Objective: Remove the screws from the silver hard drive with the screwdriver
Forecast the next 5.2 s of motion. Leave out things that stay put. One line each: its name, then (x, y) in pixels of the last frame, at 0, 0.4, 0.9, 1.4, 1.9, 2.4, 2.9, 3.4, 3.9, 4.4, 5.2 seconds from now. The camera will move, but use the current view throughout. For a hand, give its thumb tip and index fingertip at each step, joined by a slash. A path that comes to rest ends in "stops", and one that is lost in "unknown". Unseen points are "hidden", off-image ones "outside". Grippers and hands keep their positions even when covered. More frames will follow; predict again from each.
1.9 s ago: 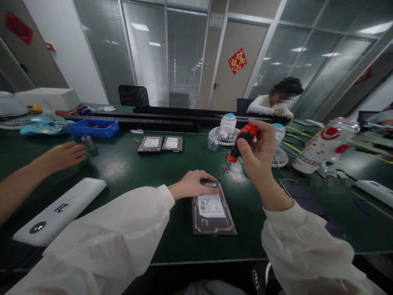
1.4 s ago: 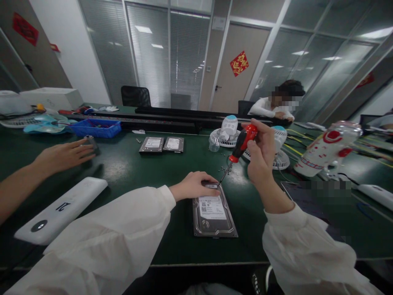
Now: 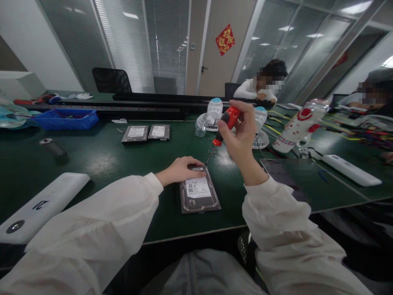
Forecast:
right hand: (220, 124)/(229, 102) (221, 124)/(228, 105) (228, 122)/(227, 102) (234, 119)/(228, 100) (226, 121)/(229, 103) (225, 122)/(228, 102) (231, 121)/(226, 99) (234, 119)/(228, 101) (228, 118)/(233, 107) (227, 118)/(229, 104) (223, 120)/(226, 101)

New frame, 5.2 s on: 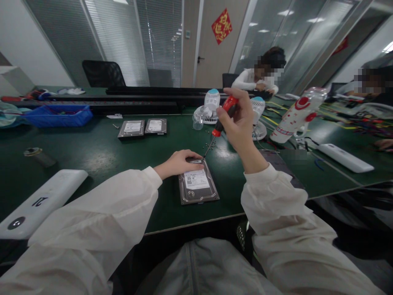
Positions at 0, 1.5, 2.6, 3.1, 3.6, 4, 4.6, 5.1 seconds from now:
right hand: (220, 110)/(222, 90) (226, 110)/(228, 96) (229, 110)/(225, 91) (229, 110)/(226, 87) (224, 111)/(227, 92) (227, 109)/(227, 90) (226, 110)/(225, 92) (228, 111)/(221, 86)

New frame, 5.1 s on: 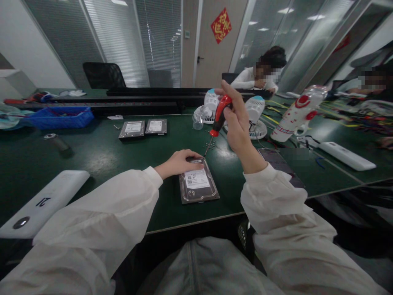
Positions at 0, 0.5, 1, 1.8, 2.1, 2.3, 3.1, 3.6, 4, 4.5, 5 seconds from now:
right hand: (227, 110)/(219, 86) (222, 113)/(219, 89) (221, 111)/(221, 92) (231, 108)/(222, 87) (221, 109)/(224, 91) (229, 109)/(226, 81) (226, 112)/(222, 91) (221, 114)/(222, 88) (221, 113)/(223, 91) (216, 112)/(227, 90) (225, 108)/(226, 91)

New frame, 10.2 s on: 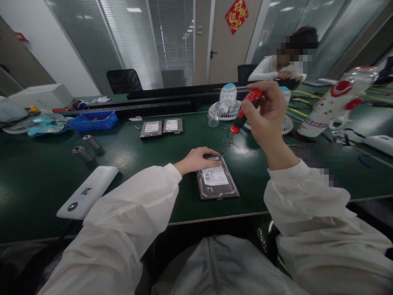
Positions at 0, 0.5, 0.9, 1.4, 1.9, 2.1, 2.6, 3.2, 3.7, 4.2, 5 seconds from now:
red and black screwdriver: (238, 123) (240, 123) (240, 123) (237, 122) (237, 123) (239, 122) (244, 121) (265, 131) (256, 167) (247, 156) (247, 156)
right hand: (245, 104)/(247, 87) (249, 102)/(247, 87) (250, 103)/(248, 89) (248, 106)/(247, 81) (236, 110)/(245, 83) (240, 107)/(248, 82) (248, 101)/(261, 70) (267, 132)/(279, 123) (252, 174)/(253, 170) (234, 141)/(231, 141) (236, 133)/(234, 134)

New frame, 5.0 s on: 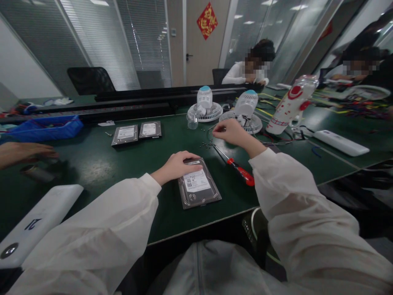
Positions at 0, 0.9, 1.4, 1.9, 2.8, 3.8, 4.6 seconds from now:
small metal screw: (212, 134) (211, 174) (208, 173) stops
left hand: (201, 167)/(200, 159) (192, 157)/(195, 156) stops
right hand: (214, 134)/(212, 135) (211, 175)/(213, 177) (211, 175)/(209, 176) stops

